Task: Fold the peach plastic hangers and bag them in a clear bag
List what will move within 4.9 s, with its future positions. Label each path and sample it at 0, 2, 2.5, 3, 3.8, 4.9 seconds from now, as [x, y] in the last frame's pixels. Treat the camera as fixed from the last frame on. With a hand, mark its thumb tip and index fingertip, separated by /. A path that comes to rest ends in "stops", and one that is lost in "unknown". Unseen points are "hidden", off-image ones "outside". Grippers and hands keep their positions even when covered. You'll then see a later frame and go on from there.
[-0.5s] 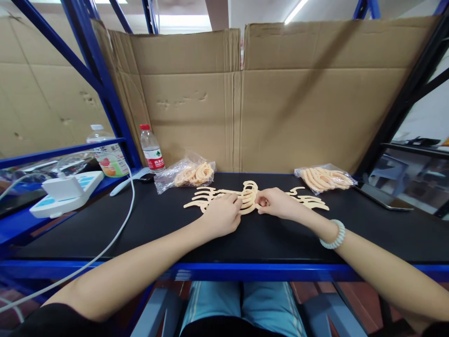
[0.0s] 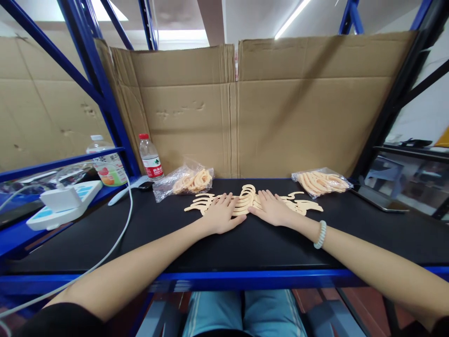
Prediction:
peach folding plastic hanger: [247, 208] [249, 193] [250, 193] [251, 193] [252, 194] [252, 188]
peach folding plastic hanger: [246, 202] [249, 190] stops
peach folding plastic hanger: [246, 198] [248, 188] [249, 188] [250, 187] [251, 188] hidden
stack of peach plastic hangers: [247, 195] [250, 186] stops
right hand: [249, 207]/[257, 194] [252, 190]/[255, 187] [252, 190]/[255, 187] [267, 194]/[264, 188] [270, 199]/[269, 200] [268, 192]/[267, 192]

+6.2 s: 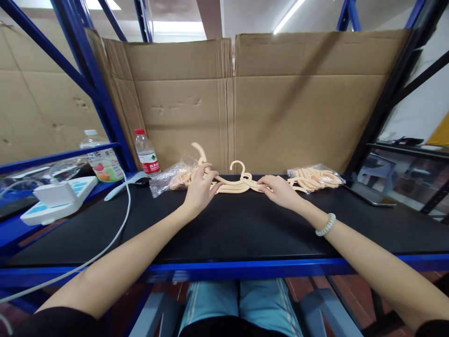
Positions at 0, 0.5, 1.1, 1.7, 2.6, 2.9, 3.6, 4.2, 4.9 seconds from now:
peach folding plastic hanger: [242, 180] [245, 181] [244, 178] [245, 179] [240, 176] [246, 176] [245, 199] [247, 204] [237, 218]
left hand: [220, 182]/[219, 178] [223, 187]/[225, 181] [225, 191]/[226, 189] [223, 187]/[225, 186] [224, 184]/[222, 180] [223, 183]/[219, 177] [239, 195]/[235, 193] [240, 193]/[238, 192] [234, 200]/[230, 206]
right hand: [260, 187]/[258, 189] [263, 184]/[258, 187] [265, 183]/[264, 184] [267, 180]/[267, 180] [266, 179]/[264, 169] [271, 170]/[269, 167] [245, 194]/[243, 196] [244, 199]/[244, 205] [240, 208]/[237, 209]

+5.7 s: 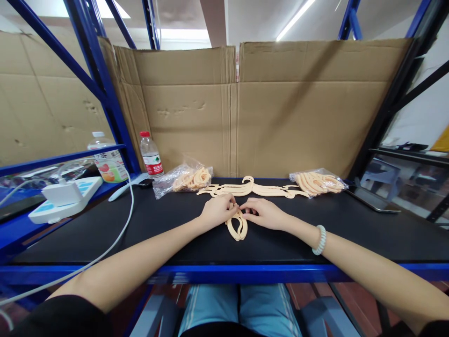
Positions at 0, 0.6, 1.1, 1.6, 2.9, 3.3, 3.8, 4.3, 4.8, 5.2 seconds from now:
left hand: [236, 206]/[233, 206] [242, 213]/[240, 213] [241, 210]/[240, 212] [233, 200]/[235, 200] [224, 195]/[224, 196] [223, 186]/[223, 187] [220, 188]/[221, 188] [225, 190]/[225, 189] [228, 195]/[232, 189] [223, 193]/[229, 190]
right hand: [243, 216]/[239, 212] [244, 216]/[242, 214] [244, 215]/[243, 215] [248, 210]/[243, 206] [261, 193]/[261, 196] [264, 187]/[263, 188] [260, 190]/[259, 191] [261, 189]/[259, 190] [259, 190]/[258, 191] [265, 188]/[265, 190]

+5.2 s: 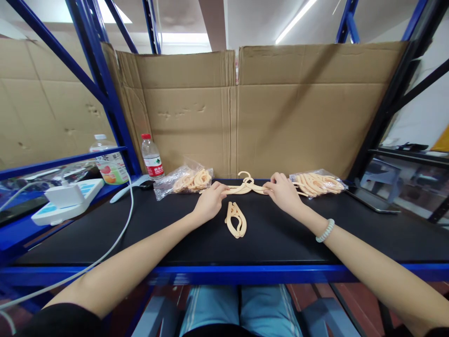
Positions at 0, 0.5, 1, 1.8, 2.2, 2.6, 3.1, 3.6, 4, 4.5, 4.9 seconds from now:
peach folding plastic hanger: [247, 185] [247, 184] [249, 186] [244, 187] [244, 183] [242, 183] [246, 185] [245, 197] [246, 200] [245, 202] [242, 205]
left hand: [223, 194]/[229, 191] [223, 194]/[229, 191] [224, 196]/[230, 193] [223, 195]/[229, 193] [226, 196]/[230, 192] [223, 187]/[222, 181] [223, 186]/[222, 181] [232, 190]/[229, 184] [240, 195]/[237, 190] [240, 193]/[236, 193] [237, 189]/[234, 195]
right hand: [265, 189]/[265, 191] [268, 186]/[267, 184] [266, 188]/[266, 183] [265, 188]/[268, 186] [264, 189]/[261, 186] [264, 186]/[263, 180] [272, 177]/[272, 174] [257, 187]/[251, 188] [251, 194]/[246, 188] [248, 199]/[242, 191] [246, 202]/[238, 195]

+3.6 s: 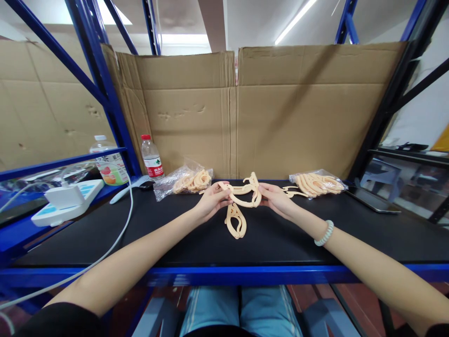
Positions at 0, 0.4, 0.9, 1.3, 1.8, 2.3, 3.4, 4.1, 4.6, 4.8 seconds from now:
peach folding plastic hanger: [245, 198] [246, 200] [244, 202] [241, 205] [218, 211] [219, 216] hidden hidden hidden hidden
peach folding plastic hanger: hidden hidden hidden hidden [249, 190] [249, 190] [249, 190] [251, 190] [252, 186] [255, 182]
left hand: [232, 191]/[229, 184] [240, 196]/[237, 191] [240, 193]/[236, 194] [237, 190]/[233, 196] [223, 200]/[214, 202] [227, 201]/[219, 201] [242, 215]/[243, 204] [242, 213]/[243, 204] stops
right hand: [257, 187]/[251, 188] [251, 195]/[246, 189] [248, 199]/[242, 191] [246, 203]/[238, 196] [249, 198]/[243, 201] [247, 202]/[242, 205] [250, 202]/[244, 197] [256, 197]/[252, 196] [259, 191]/[253, 193] [261, 186]/[254, 187]

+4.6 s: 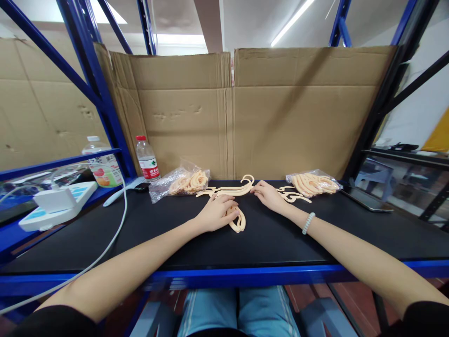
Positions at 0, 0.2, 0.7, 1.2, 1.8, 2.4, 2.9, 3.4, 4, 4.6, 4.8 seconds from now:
peach folding plastic hanger: [249, 187] [251, 183] [262, 170] [250, 181] [242, 184] [238, 180] [234, 177] [236, 177] [238, 179] [244, 205] [242, 209]
left hand: [239, 212]/[239, 207] [239, 211]/[239, 206] [233, 197]/[231, 193] [223, 185]/[221, 181] [230, 197]/[236, 193] [223, 190]/[222, 189] [224, 190]/[221, 189] [221, 188]/[218, 186] [217, 183]/[213, 184] [231, 194]/[228, 194] [236, 198]/[232, 199]
right hand: [256, 192]/[250, 193] [258, 187]/[251, 188] [269, 175]/[261, 175] [259, 185]/[255, 185] [255, 190]/[249, 184] [263, 186]/[268, 185] [262, 185]/[261, 180] [261, 185]/[260, 179] [269, 175]/[269, 180] [265, 175]/[264, 185] [252, 189]/[248, 194]

